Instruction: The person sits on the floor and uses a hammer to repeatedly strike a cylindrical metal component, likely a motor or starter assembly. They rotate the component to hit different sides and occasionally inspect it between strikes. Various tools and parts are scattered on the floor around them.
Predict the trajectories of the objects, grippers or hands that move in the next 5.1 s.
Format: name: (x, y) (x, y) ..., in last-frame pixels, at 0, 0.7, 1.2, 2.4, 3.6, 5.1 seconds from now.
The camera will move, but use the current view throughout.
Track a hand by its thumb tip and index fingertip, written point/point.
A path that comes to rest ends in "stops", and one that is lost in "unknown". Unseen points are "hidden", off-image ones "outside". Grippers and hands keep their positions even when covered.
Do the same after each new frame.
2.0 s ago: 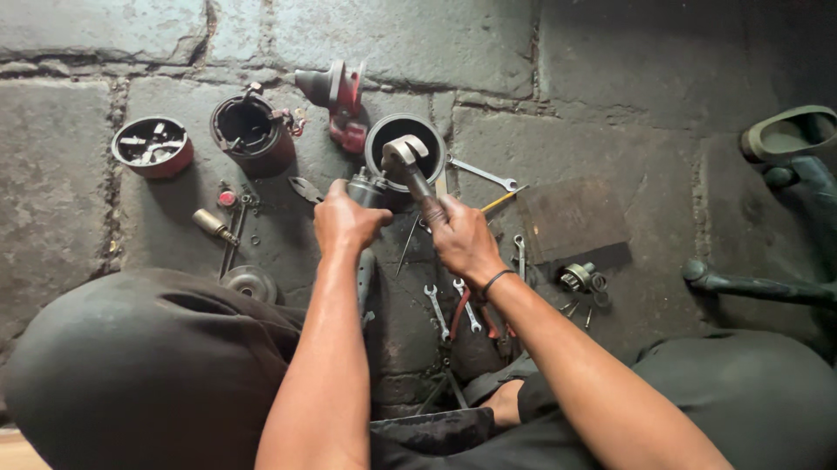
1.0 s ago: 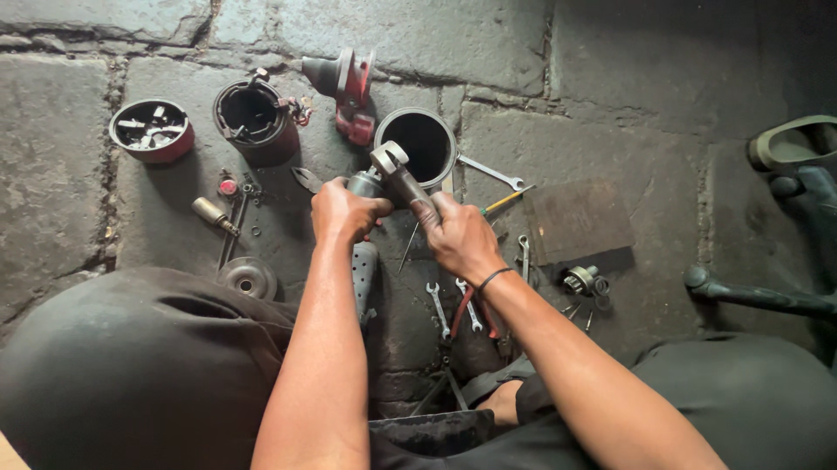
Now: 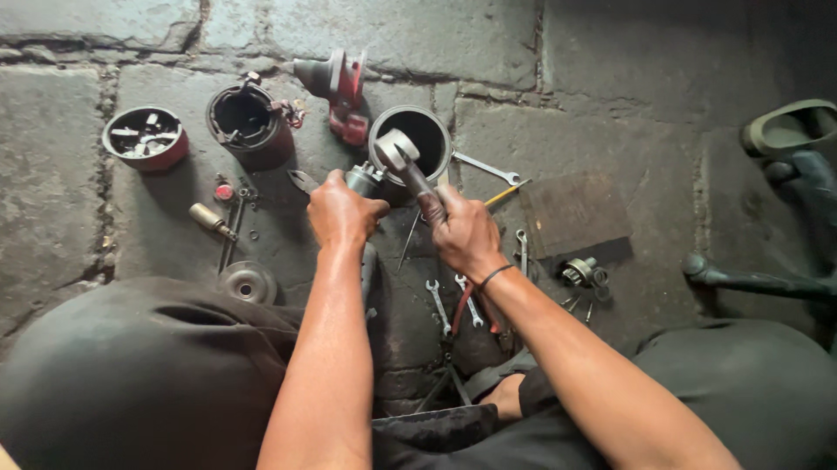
left hand: (381, 205)/(345, 184) (380, 201)/(347, 190) (385, 201)/(346, 179) (362, 196)/(343, 170) (383, 196)/(341, 172) (368, 176)/(363, 190)
right hand: (423, 196)/(438, 203) (432, 196)/(439, 207) (422, 199)/(433, 203) (436, 192)/(448, 204) (407, 209)/(424, 205) (421, 197)/(431, 200)

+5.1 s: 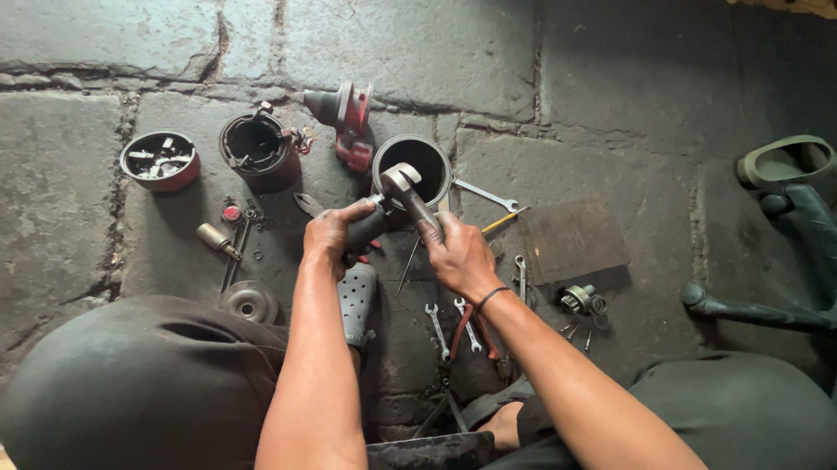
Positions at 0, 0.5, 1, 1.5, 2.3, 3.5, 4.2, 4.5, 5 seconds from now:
claw hammer with metal handle: (420, 213) (421, 208) (430, 213) (429, 203) (428, 210) (455, 190) (436, 204) (424, 214) (411, 213)
dark cylindrical starter solenoid: (365, 225) (359, 212) (361, 212) (356, 207) (359, 210) (361, 216) (355, 200) stops
left hand: (371, 202)/(366, 215) (378, 207)/(357, 208) (382, 211)/(357, 207) (376, 209)/(352, 200) (363, 180)/(349, 197) (360, 194)/(342, 207) (373, 223)/(338, 195) (369, 225)/(338, 192) (373, 229)/(349, 203)
right hand: (421, 223)/(431, 226) (423, 220)/(430, 211) (429, 219)/(437, 211) (429, 211)/(436, 198) (429, 217)/(433, 201) (456, 192)/(450, 215) (436, 212)/(437, 232) (421, 220)/(428, 203) (413, 220)/(419, 203)

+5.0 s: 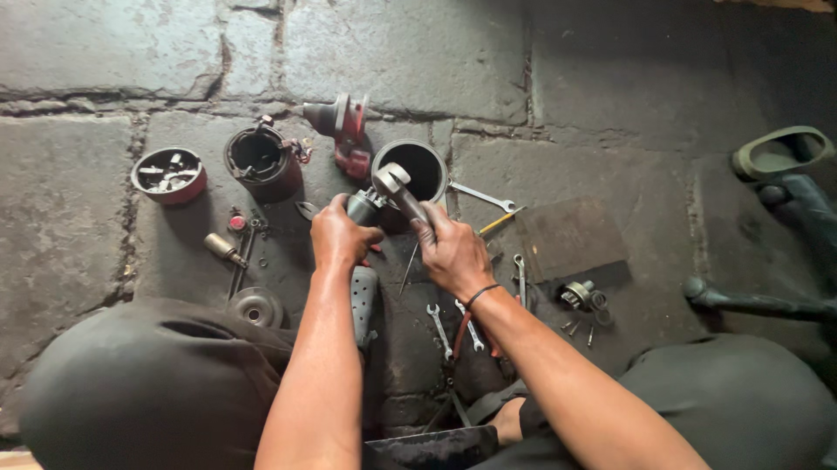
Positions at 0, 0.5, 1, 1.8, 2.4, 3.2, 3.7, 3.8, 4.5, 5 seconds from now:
left hand: (378, 232)/(355, 208) (378, 221)/(342, 193) (378, 228)/(344, 190) (375, 226)/(339, 186) (381, 232)/(352, 213) (344, 199)/(352, 211) (349, 192)/(345, 209) (349, 192)/(344, 207) (352, 193)/(342, 203) (358, 195)/(343, 202)

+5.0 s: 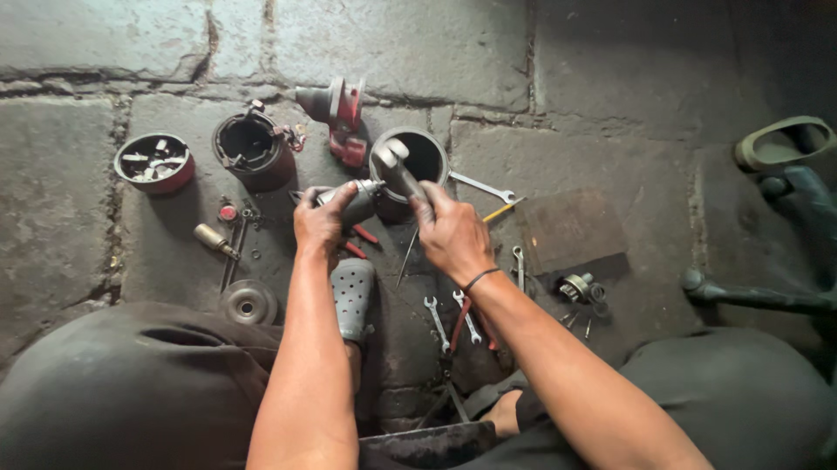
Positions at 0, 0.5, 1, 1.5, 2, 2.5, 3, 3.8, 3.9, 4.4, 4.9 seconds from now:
claw hammer with metal handle: (415, 195) (411, 195) (409, 190) (524, 163) (552, 222) (549, 222) (560, 219) (527, 218) (526, 218) (522, 229) (521, 222)
dark cylindrical starter solenoid: (352, 204) (352, 199) (346, 190) (315, 135) (420, 133) (417, 160) (434, 205) (446, 204) stops
left hand: (353, 185)/(338, 194) (356, 186)/(340, 192) (348, 173)/(314, 178) (293, 93)/(295, 109) (433, 139)/(447, 103) (440, 198)/(419, 139) (448, 243)/(434, 155) (464, 240)/(444, 157) (463, 241)/(442, 157) stops
right hand: (413, 197)/(419, 183) (413, 202)/(420, 188) (413, 191)/(417, 184) (505, 152)/(513, 171) (531, 215)/(537, 225) (537, 200)/(522, 220) (531, 194)/(506, 191) (494, 217)/(480, 204) (494, 217)/(476, 203) (492, 210)/(483, 215) (490, 215)/(479, 198)

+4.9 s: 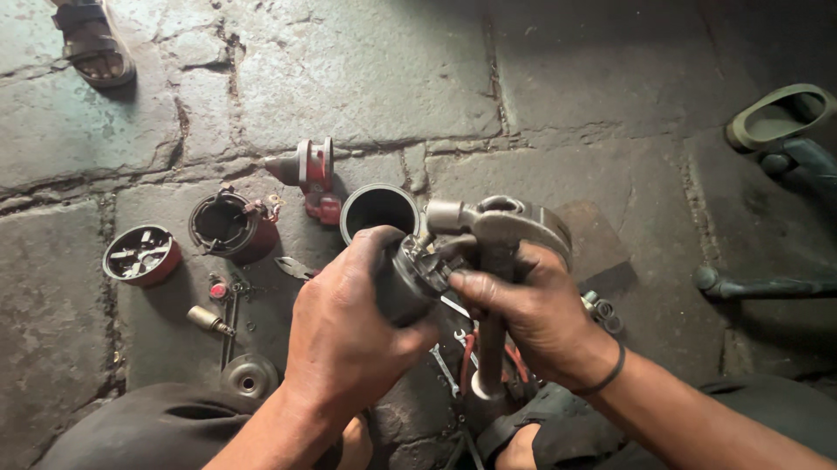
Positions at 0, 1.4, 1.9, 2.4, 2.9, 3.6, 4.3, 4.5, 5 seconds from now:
claw hammer with metal handle: (494, 279) (507, 268) hidden hidden hidden (484, 295) (522, 310) (518, 311) (512, 314)
dark cylindrical starter solenoid: (411, 281) (418, 277) (413, 235) hidden hidden (270, 246) (360, 244) (367, 244) (369, 250)
left hand: (429, 316)/(396, 230) (437, 319)/(413, 252) (434, 294)/(381, 208) unknown
right hand: (461, 278)/(450, 260) (460, 265)/(465, 238) (427, 253)/(433, 228) unknown

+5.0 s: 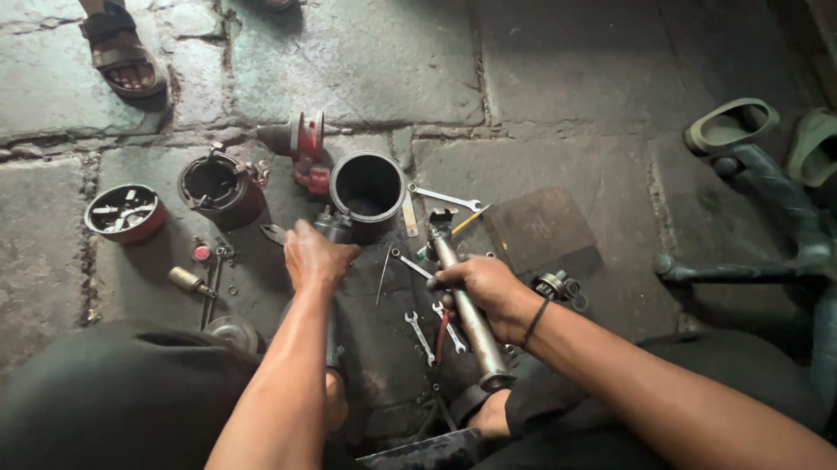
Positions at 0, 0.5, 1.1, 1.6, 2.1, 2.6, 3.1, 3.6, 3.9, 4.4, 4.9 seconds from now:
claw hammer with metal handle: (463, 295) (404, 237) (387, 236) (388, 236) (386, 225) (380, 234) (411, 233) (405, 234) (400, 231) (384, 233) (383, 232)
dark cylindrical starter solenoid: (332, 232) (340, 234) (346, 233) (350, 233) (345, 231) (346, 232) (339, 234) (343, 249) stops
left hand: (357, 248)/(312, 233) (363, 255)/(321, 235) (365, 255)/(325, 235) (360, 254)/(324, 234) (356, 252)/(323, 233) (356, 248)/(319, 228) (360, 250)/(320, 235) (337, 231)/(342, 244) (324, 224)/(340, 243) (321, 223)/(331, 250) (317, 224)/(311, 239)
right hand: (436, 276)/(433, 280) (394, 243)/(396, 244) (381, 243)/(387, 236) (383, 242)/(390, 232) (382, 235)/(388, 231) (376, 235)/(382, 230) (402, 224)/(400, 235) (396, 228)/(393, 231) (393, 228)/(392, 223) (381, 236)/(382, 221) (380, 229)/(384, 218)

